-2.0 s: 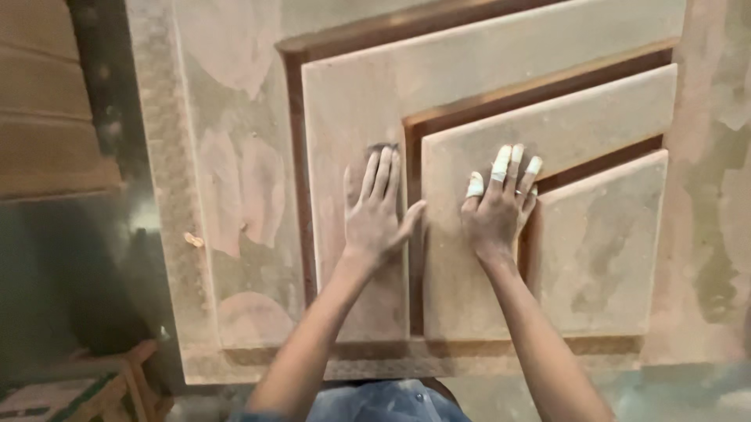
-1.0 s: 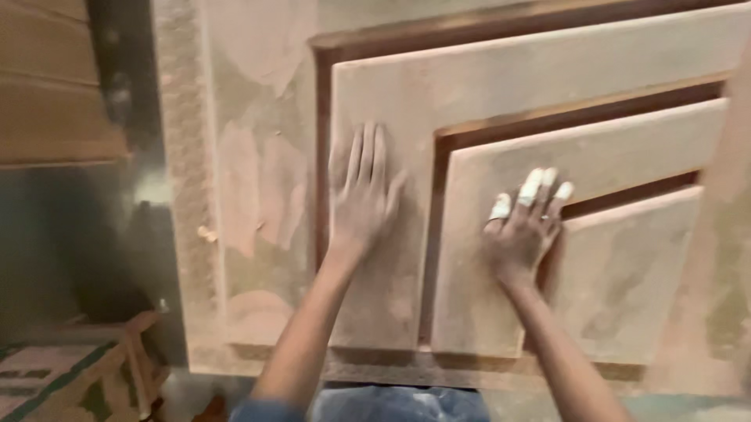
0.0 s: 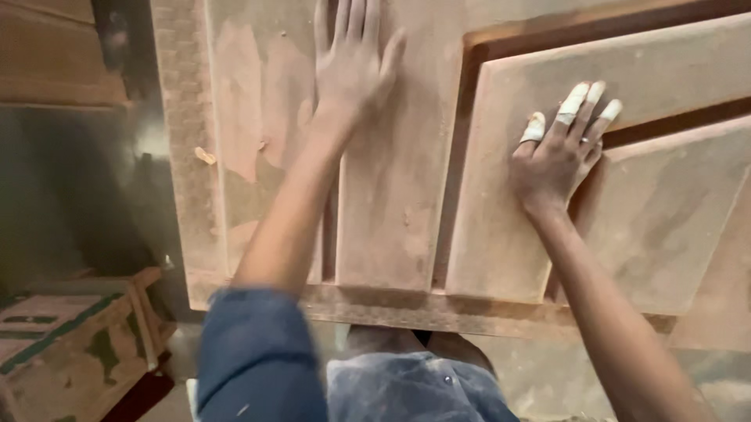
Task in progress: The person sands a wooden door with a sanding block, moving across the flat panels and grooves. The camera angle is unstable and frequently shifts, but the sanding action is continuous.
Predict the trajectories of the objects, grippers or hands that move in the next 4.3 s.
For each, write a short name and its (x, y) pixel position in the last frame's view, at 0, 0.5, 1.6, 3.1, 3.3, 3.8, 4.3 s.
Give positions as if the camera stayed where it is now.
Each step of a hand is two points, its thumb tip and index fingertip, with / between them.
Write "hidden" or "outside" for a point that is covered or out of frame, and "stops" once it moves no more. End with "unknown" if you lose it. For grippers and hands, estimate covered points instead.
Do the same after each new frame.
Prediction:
left hand: (397, 55)/(369, 10) (420, 60)/outside (461, 64)/outside (475, 147)/(463, 89) (467, 133)/(444, 69) (417, 129)/(378, 78) (406, 174)/(361, 118)
right hand: (540, 118)/(589, 85) (540, 115)/(590, 81) (546, 115)/(593, 83) (550, 100)/(606, 65) (547, 106)/(600, 75) (542, 104)/(595, 72) (542, 95)/(595, 62)

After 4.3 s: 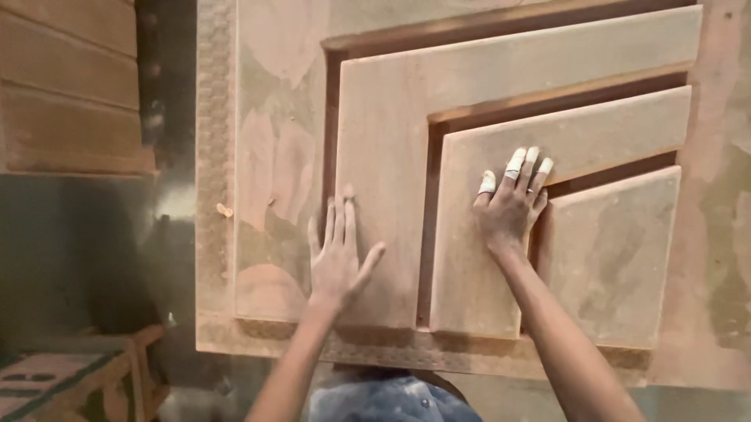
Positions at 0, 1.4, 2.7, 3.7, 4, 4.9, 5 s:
small gray sandpaper piece: (346, 200) (336, 240) (340, 82) hidden hidden (365, 68) (369, 90)
left hand: (384, 239)/(346, 196) (376, 261)/(344, 221) (384, 125)/(345, 88) (372, 165)/(345, 129) (373, 144)/(347, 106) (393, 109)/(367, 74) (391, 117)/(366, 81)

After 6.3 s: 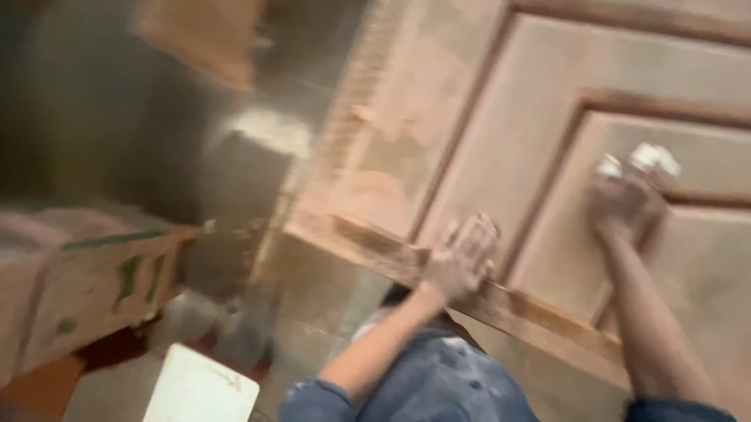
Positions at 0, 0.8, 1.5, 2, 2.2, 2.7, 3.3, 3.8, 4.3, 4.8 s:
small gray sandpaper piece: (481, 234) (458, 338) (337, 420) outside outside outside hidden hidden hidden hidden
dark folded sandpaper piece: hidden hidden outside outside outside outside outside outside outside (383, 393)
left hand: (496, 254)/(500, 221) (471, 364)/(445, 324) outside outside outside outside outside outside outside (356, 369)/(366, 358)
right hand: (590, 150)/(629, 130) (431, 340)/(433, 311) outside/(344, 417) outside outside outside outside outside outside (377, 400)/(391, 388)

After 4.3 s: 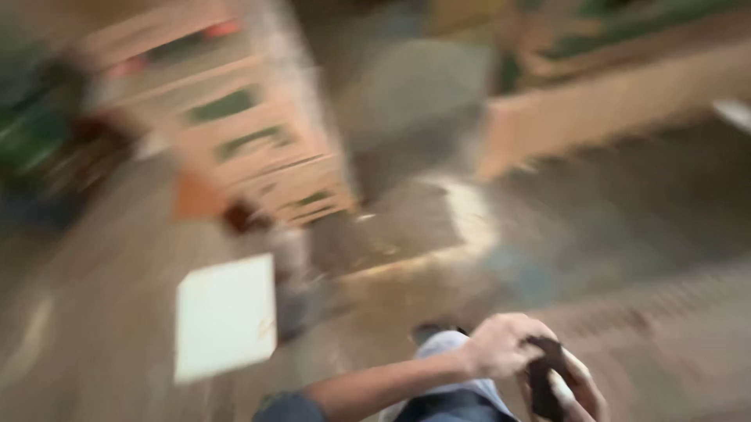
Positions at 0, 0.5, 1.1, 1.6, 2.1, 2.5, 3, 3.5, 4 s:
dark folded sandpaper piece: (544, 375) (635, 333) outside outside outside (747, 333) (735, 345) (739, 351) (733, 347)
left hand: (534, 359)/(547, 347) (697, 264)/(702, 263) outside outside outside outside outside outside outside
right hand: (553, 364)/(542, 331) (627, 334)/(644, 334) outside outside (726, 322)/outside (723, 301)/(749, 326) (714, 307)/(741, 333) (698, 319)/(723, 336) (694, 323)/(722, 334)

